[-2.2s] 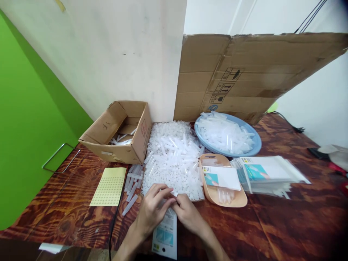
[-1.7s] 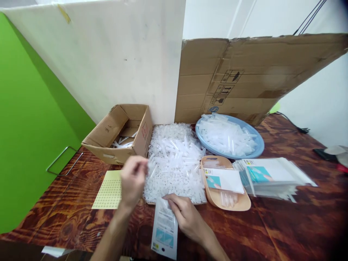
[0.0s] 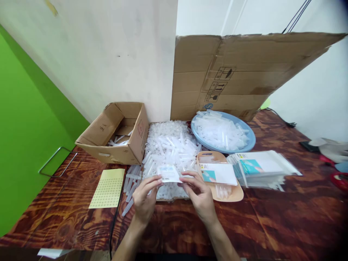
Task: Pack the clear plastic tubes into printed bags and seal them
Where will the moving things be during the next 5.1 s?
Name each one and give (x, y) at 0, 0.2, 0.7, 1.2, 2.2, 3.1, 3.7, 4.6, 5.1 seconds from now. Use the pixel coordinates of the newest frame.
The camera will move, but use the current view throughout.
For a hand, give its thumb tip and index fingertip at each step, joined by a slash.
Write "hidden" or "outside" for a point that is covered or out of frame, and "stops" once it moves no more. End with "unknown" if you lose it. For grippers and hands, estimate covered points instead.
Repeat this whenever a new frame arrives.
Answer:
clear bag with white and teal printed card: (169, 175) (169, 184) (169, 193) (168, 194) (168, 197) (166, 198) (166, 201) (193, 216) hidden
left hand: (159, 185)/(162, 183) (159, 198)/(164, 197) (160, 214)/(160, 218) (162, 215)/(162, 219) (164, 217)/(163, 223) (161, 212)/(162, 221) (166, 213)/(163, 221) (185, 223)/(186, 237) (162, 189)/(169, 194)
right hand: (184, 184)/(181, 180) (183, 187)/(180, 177) (177, 198)/(177, 199) (181, 214)/(180, 210) (181, 198)/(184, 213) (175, 205)/(178, 214) (179, 207)/(181, 216) (199, 207)/(192, 195) unknown

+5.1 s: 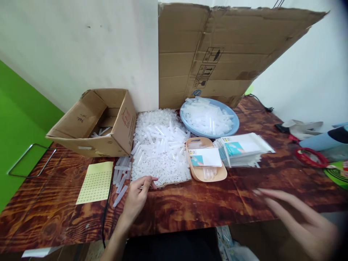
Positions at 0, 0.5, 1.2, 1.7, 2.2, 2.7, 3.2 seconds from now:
clear bag with white and teal printed card: (205, 157) (217, 146) (160, 211) (154, 200) (150, 209) (163, 210) (163, 209)
clear plastic tube: hidden hidden hidden (171, 187) (152, 211) (162, 214) (163, 213)
left hand: (151, 177)/(159, 181) (141, 177)/(151, 179) (153, 206)/(151, 206) (145, 196)/(148, 194) (143, 202)/(145, 199) (151, 193)/(153, 190) (164, 175)/(166, 172)

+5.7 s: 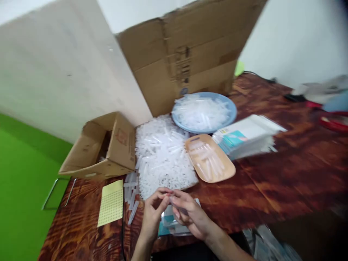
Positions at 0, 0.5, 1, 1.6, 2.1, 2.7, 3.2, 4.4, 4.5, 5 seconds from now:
clear bag with white and teal printed card: (175, 221) (175, 221) (175, 221) (175, 221) (175, 221) (175, 221) (175, 236) (158, 211) (158, 209) (160, 200)
clear plastic tube: (172, 225) (172, 225) (172, 225) (172, 225) (172, 225) hidden hidden (159, 216) (159, 215) hidden
clear plastic tube: (178, 205) (184, 188) (183, 181) (169, 172) (166, 182) (169, 198) (225, 200) (161, 211) (161, 213) hidden
left hand: (168, 197)/(170, 201) (147, 172)/(150, 170) (153, 153)/(155, 151) (155, 171)/(156, 169) (156, 185)/(160, 181) (163, 203)/(167, 200) (172, 233)/(170, 218) (158, 197)/(167, 193) (159, 196)/(167, 192) (157, 192)/(163, 191)
right hand: (171, 196)/(165, 195) (173, 186)/(176, 189) (174, 179)/(175, 175) (165, 173)/(165, 169) (166, 180)/(167, 182) (167, 192)/(169, 197) (222, 203)/(219, 196) (178, 185)/(165, 185) (175, 188)/(164, 190) (174, 180)/(170, 182)

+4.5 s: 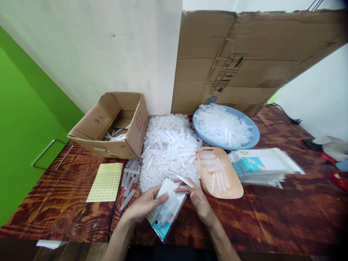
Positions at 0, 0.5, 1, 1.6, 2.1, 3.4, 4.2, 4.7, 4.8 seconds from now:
clear bag with white and teal printed card: (166, 208) (168, 199) (185, 209) (179, 218) (187, 204) (170, 177) (169, 189) stops
left hand: (171, 196)/(175, 192) (168, 190)/(170, 190) (176, 210)/(184, 200) (173, 186)/(175, 192) (107, 122)/(112, 119) (159, 188)/(162, 188) (162, 207)/(162, 209) (162, 209)/(164, 214) (162, 209)/(164, 214)
right hand: (192, 194)/(175, 191) (189, 184)/(182, 184) (183, 190)/(179, 189) (173, 193)/(167, 199) (185, 178)/(181, 174) (184, 191)/(182, 184) (179, 210)/(181, 210) (182, 208)/(184, 213) (182, 208)/(183, 213)

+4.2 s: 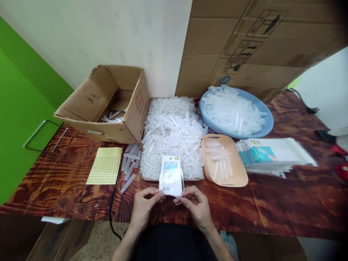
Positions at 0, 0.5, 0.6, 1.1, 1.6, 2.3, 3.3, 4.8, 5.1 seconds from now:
clear bag with white and teal printed card: (171, 175) (171, 177) (171, 177) (171, 179) (172, 182) (169, 191) hidden hidden hidden
clear bag with white and teal printed card: (276, 151) (276, 151) (276, 151) (276, 151) (276, 151) (276, 151) (276, 151) (240, 150) (159, 165)
clear plastic tube: hidden hidden hidden hidden hidden hidden hidden (245, 189) (189, 186)
left hand: (163, 192)/(162, 194) (163, 194)/(164, 198) (163, 194)/(164, 198) (165, 190)/(163, 202) (157, 189)/(159, 198) (173, 205)/(176, 197) (164, 182)/(171, 186) (172, 156)/(188, 166) (157, 160)/(161, 160)
right hand: (181, 196)/(182, 196) (183, 194)/(185, 198) (183, 193)/(184, 198) (183, 191)/(185, 198) (184, 185)/(186, 199) (182, 195)/(180, 199) unknown

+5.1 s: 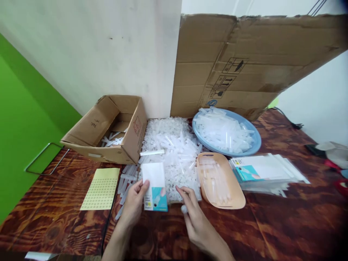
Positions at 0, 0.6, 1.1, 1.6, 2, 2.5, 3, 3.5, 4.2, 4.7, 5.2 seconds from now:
clear bag with white and teal printed card: (154, 186) (146, 226) (150, 218) (151, 217) (152, 218) (157, 228) (164, 223) stops
clear plastic tube: (184, 209) (178, 198) (161, 202) (157, 213) (149, 228) (156, 230) (162, 232) stops
clear plastic tube: hidden hidden hidden hidden hidden hidden hidden (162, 180) (153, 194) (121, 190) (129, 188)
left hand: (152, 181)/(156, 181) (148, 208)/(151, 215) (148, 200)/(150, 210) (147, 205)/(148, 215) (149, 200)/(150, 211) (159, 222)/(162, 214) (161, 171)/(164, 168) (162, 182)/(166, 179) (159, 193)/(162, 182) (119, 181)/(123, 181) (129, 179)/(132, 180)
right hand: (179, 208)/(173, 187) (178, 201)/(177, 193) (175, 198)/(177, 184) (169, 221)/(167, 190) (162, 223)/(159, 213) (178, 183)/(176, 184) (176, 183)/(172, 183) (172, 178)/(173, 178) (157, 182)/(160, 191) (150, 149)/(150, 147) (148, 156)/(145, 154)

